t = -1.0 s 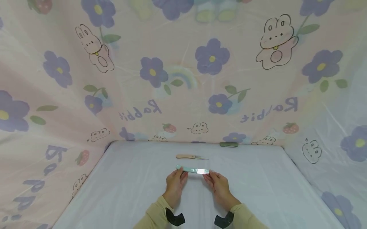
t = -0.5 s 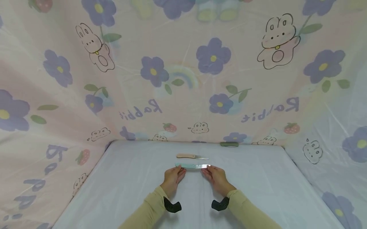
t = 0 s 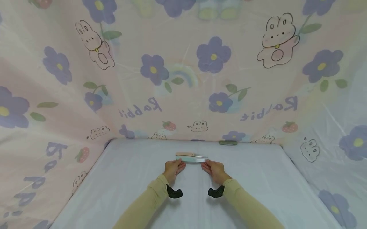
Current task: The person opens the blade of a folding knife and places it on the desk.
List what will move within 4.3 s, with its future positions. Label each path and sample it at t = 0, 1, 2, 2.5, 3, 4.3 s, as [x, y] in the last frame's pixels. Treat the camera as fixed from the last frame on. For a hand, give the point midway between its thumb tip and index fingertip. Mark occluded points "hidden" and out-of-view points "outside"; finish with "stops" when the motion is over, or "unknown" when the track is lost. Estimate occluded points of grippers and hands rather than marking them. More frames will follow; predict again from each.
left hand: [183, 162] [183, 160] [182, 161] [182, 161] [188, 161] [216, 144]
right hand: [208, 162] [207, 160] [206, 161] [207, 161] [207, 159] [238, 145]

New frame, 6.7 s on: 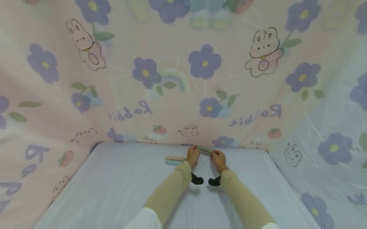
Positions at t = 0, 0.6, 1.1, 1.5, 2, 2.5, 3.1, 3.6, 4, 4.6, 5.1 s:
olive green folding knife: [204, 149] [198, 149] [191, 152] [187, 156] [185, 167] [186, 183] [186, 184] [184, 184] [182, 184] [177, 184] [177, 183]
left hand: [199, 148] [191, 148] [183, 151] [178, 155] [184, 167] [189, 178] [188, 180] [186, 179] [184, 178] [178, 176] [175, 175]
right hand: [215, 152] [208, 154] [201, 156] [197, 159] [195, 162] [190, 173] [189, 178] [189, 177] [192, 179] [193, 181] [197, 180]

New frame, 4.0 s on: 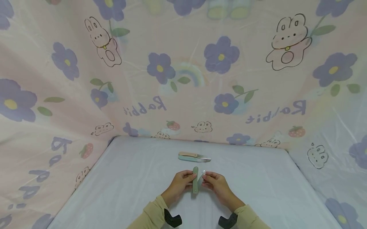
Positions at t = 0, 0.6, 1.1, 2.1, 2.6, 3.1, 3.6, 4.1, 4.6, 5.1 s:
olive green folding knife: [196, 181] [191, 181] [190, 180] [190, 173] [192, 172] [193, 171] [194, 169] [194, 167] [193, 165] [193, 164]
left hand: [198, 176] [191, 173] [188, 172] [182, 169] [182, 169] [182, 169] [180, 167] [179, 167] stops
right hand: [205, 177] [207, 179] [210, 178] [211, 178] [211, 178] [213, 176] [215, 173] [214, 171] [213, 169] [213, 168]

